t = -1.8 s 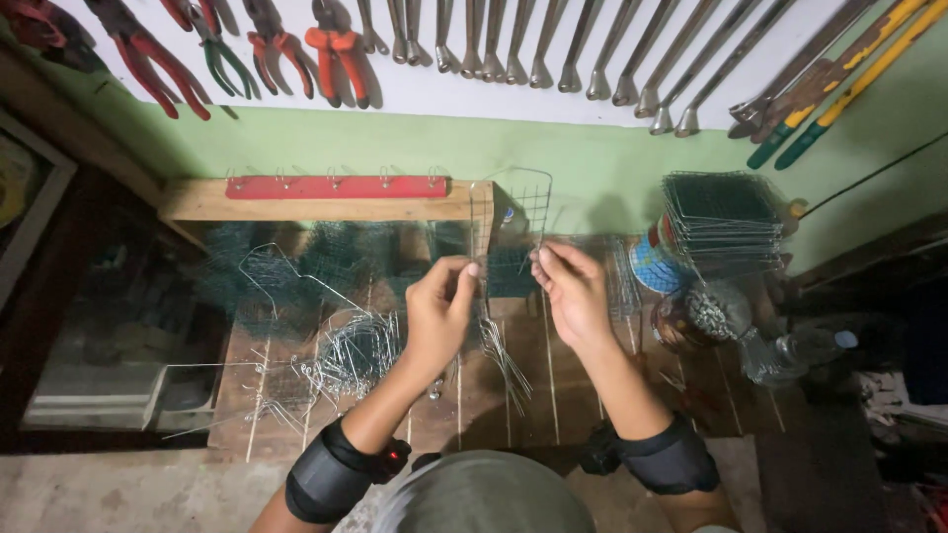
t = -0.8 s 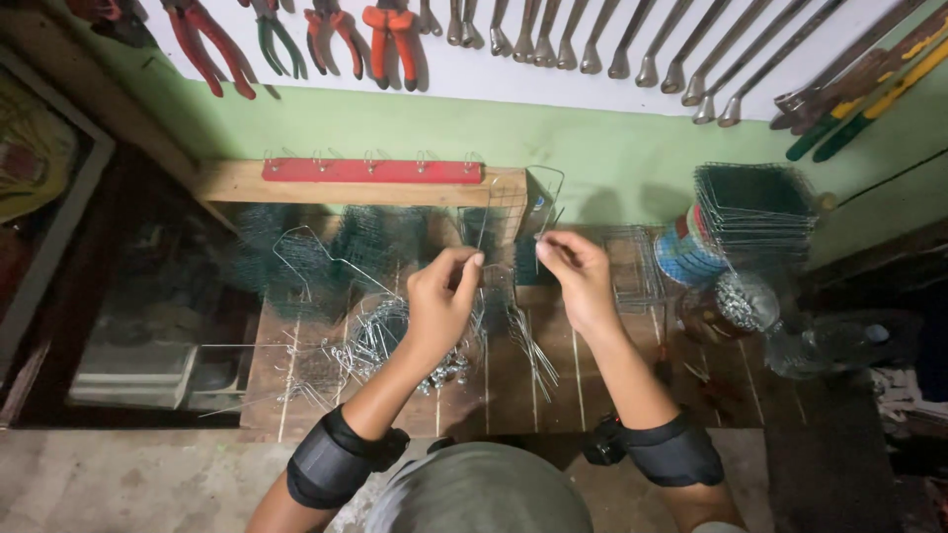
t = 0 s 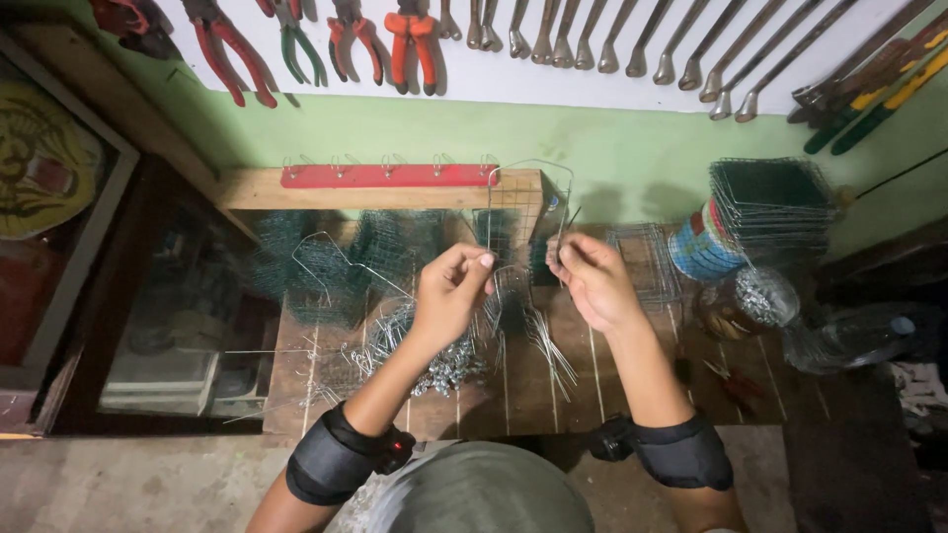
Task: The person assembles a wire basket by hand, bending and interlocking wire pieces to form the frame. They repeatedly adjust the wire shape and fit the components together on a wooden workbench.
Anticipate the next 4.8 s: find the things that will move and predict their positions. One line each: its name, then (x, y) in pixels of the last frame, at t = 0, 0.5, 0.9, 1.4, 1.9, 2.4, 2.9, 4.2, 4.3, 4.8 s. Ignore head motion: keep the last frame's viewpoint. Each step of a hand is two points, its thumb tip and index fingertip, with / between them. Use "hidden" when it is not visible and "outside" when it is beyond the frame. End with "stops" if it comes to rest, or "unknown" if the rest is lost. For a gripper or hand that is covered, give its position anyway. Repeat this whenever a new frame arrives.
bent wire frame with mesh panel: (526, 227) (568, 226) (588, 228) (615, 228) (647, 241) (664, 246) (675, 228) (679, 200) (676, 200) (672, 208)
left hand: (488, 259)/(494, 264) (526, 256)/(531, 250) (556, 267)/(563, 267) (588, 263)/(583, 239) (624, 251)/(599, 214) (653, 283)/(628, 227) (649, 257)/(628, 217) (635, 225)/(634, 214) (633, 228)/(632, 216) (651, 234)/(657, 221)
right hand: (565, 250)/(560, 251) (585, 249)/(579, 253) (609, 250)/(603, 257) (636, 247)/(631, 252) (664, 256)/(660, 261) (673, 264)/(671, 275) (687, 249)/(680, 253) (700, 225)/(691, 231) (696, 225)/(687, 233) (687, 235)/(680, 240)

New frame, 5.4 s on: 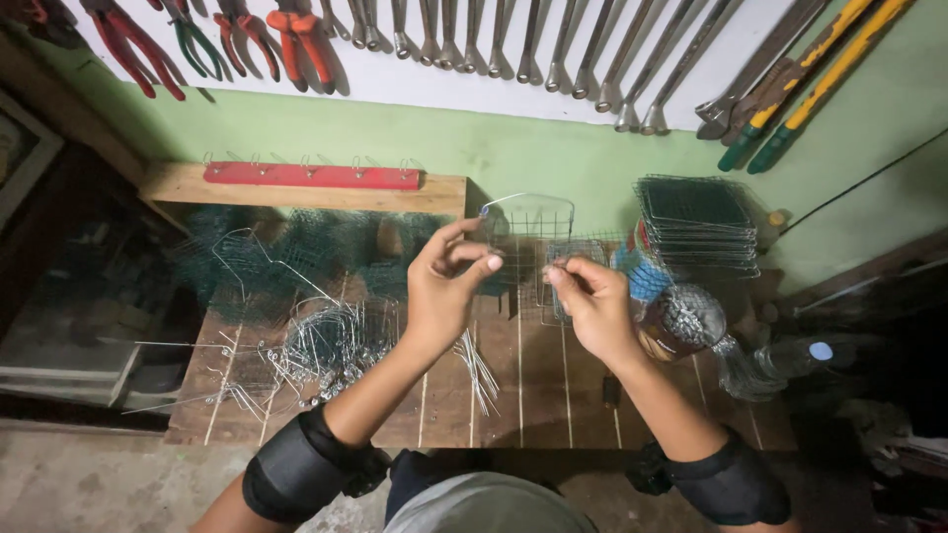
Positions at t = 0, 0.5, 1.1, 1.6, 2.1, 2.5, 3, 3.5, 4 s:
bent wire frame with mesh panel: (527, 249) (525, 256) (548, 237) (524, 246) (475, 243) (451, 258) (456, 293) (434, 251) (432, 271)
left hand: (496, 261)/(478, 223) (508, 301)/(516, 242) (505, 268)/(502, 264) (489, 266)/(488, 263) (440, 264)/(442, 235) (412, 262)/(422, 238) (428, 296)/(445, 274) (393, 258)/(392, 234) (400, 269)/(410, 245)
right hand: (552, 273)/(549, 282) (551, 278)/(545, 283) (572, 262)/(566, 266) (553, 270)/(545, 273) (508, 265)/(503, 265) (504, 281)/(492, 282) (480, 319)/(486, 332) (484, 273)/(484, 258) (466, 302)/(454, 288)

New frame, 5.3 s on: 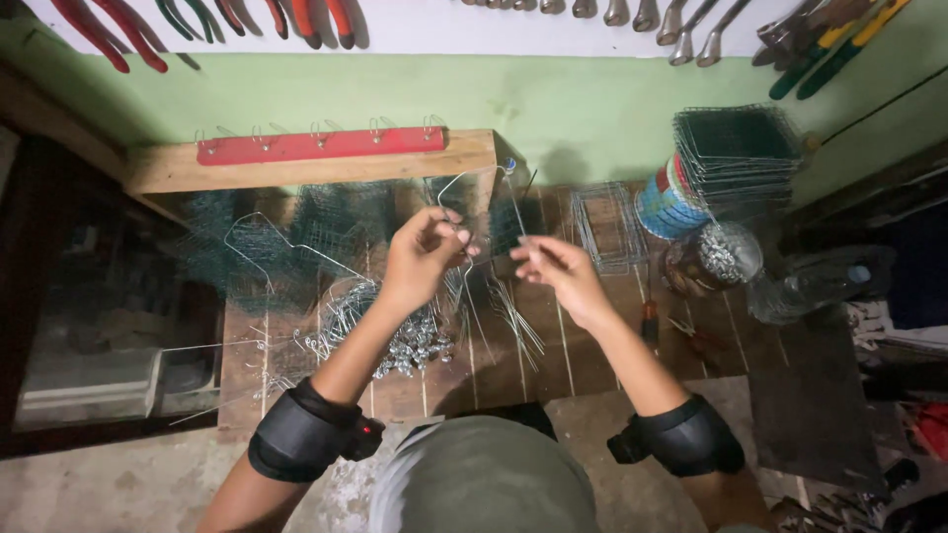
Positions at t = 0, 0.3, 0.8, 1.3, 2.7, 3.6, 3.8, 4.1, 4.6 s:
bent wire frame with mesh panel: (486, 225) (484, 262) (489, 275) (478, 299) (546, 273) stops
left hand: (462, 235)/(459, 223) (448, 242)/(441, 221) (445, 273)/(455, 266) (442, 286)/(454, 277) (384, 312)/(391, 307) (608, 319)/(614, 301) (674, 319)/(679, 305) (762, 330)/(760, 317) (764, 343)/(771, 330)
right hand: (533, 253)/(521, 242) (533, 279)/(525, 273) (526, 314)/(522, 310) (541, 327)/(534, 312) (555, 305)/(558, 295) (756, 334)/(756, 309) (808, 338)/(807, 315) (874, 339)/(874, 318) (839, 327)/(831, 311)

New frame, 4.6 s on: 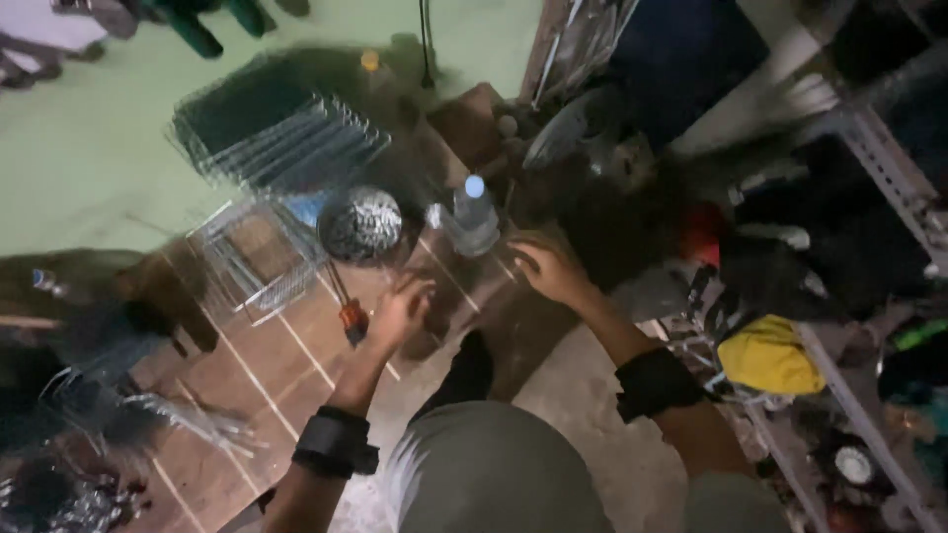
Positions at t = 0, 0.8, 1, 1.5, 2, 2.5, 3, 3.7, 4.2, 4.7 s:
bent U-shaped wire frame: hidden hidden hidden hidden (519, 227) (517, 211) (516, 180) (355, 200) (206, 228) (81, 244)
left hand: (425, 300)/(431, 283) (468, 267)/(476, 250) (477, 268)/(489, 251) (480, 262)/(491, 244) (500, 243)/(500, 236) (503, 213)/(500, 210) (485, 203)/(485, 189) (329, 256)/(333, 238) (176, 286)/(185, 270) (44, 298)/(50, 282)
right hand: (516, 260)/(510, 242) (523, 238)/(517, 232) (532, 246)/(528, 241) (527, 247)/(526, 242) (541, 233)/(545, 226) (536, 206)/(537, 204) (547, 143)/(543, 145) (410, 189)/(391, 163) (264, 221)/(249, 195) (140, 234)/(122, 203)

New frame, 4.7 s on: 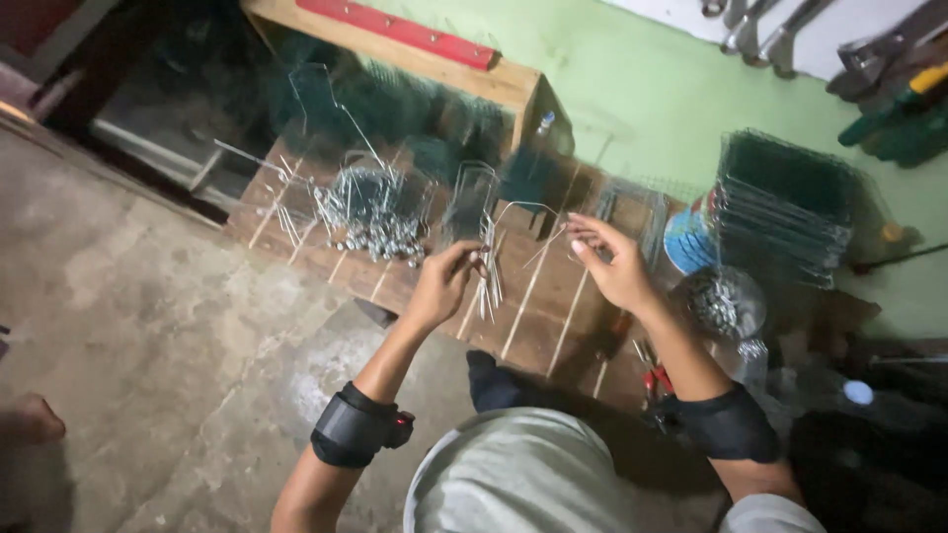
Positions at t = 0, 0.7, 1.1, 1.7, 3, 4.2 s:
bent U-shaped wire frame: (526, 232) (387, 171) (347, 156) (306, 147) (322, 146) (339, 151)
small green wire mesh panel: hidden hidden hidden (482, 202) (478, 195) (530, 156)
left hand: (473, 261)/(482, 250) (348, 196)/(358, 192) (306, 186)/(315, 180) (273, 181)/(285, 177) (287, 177)/(299, 174) (300, 182)/(312, 176)
right hand: (576, 245)/(574, 215) (512, 170)/(496, 167) (497, 190)/(489, 184) (491, 213)/(499, 208) (497, 209)/(502, 195) (544, 171)/(550, 169)

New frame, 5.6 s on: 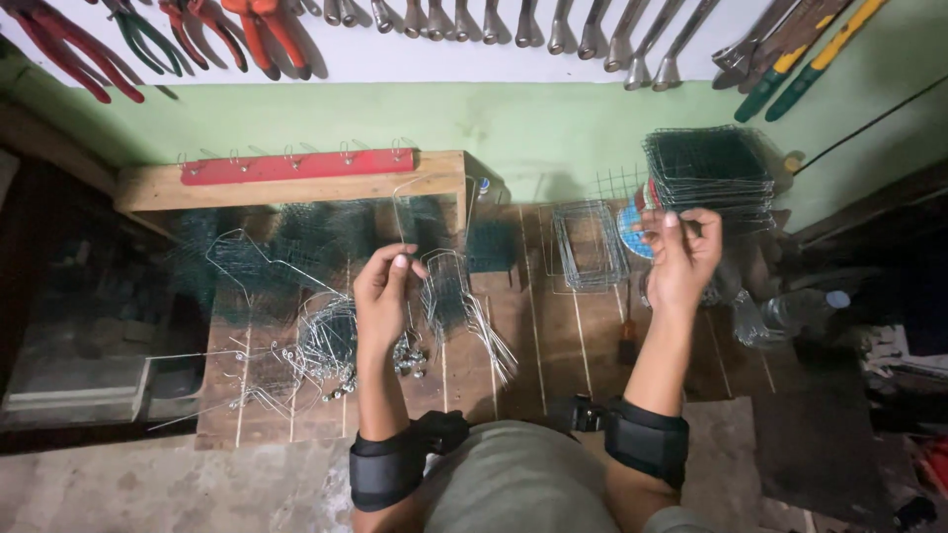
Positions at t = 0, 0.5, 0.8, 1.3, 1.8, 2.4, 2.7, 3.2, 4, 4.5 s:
bent U-shaped wire frame: (428, 212) (500, 182) (503, 186) (536, 193) (558, 195) (563, 196) (560, 196) (542, 206) (527, 207) (523, 209)
small green wire mesh panel: (630, 198) (617, 174) (594, 193) (571, 202) (561, 190) (566, 195) (559, 198) (543, 207) (528, 210) (524, 212)
left hand: (405, 257)/(414, 249) (457, 225)/(469, 220) (463, 231)/(476, 225) (497, 235)/(509, 229) (514, 239)/(527, 230) (520, 241)/(534, 235) (517, 247)/(524, 228) (505, 250)/(515, 244) (485, 258)/(497, 246) (479, 256)/(491, 246)
right hand: (671, 215)/(684, 214) (625, 202)/(651, 156) (608, 206)/(618, 194) (582, 221)/(592, 173) (584, 222)/(596, 180) (584, 230)/(599, 189) (581, 228)/(597, 191) (563, 233)/(585, 198) (551, 229)/(565, 213) (548, 232)/(559, 216)

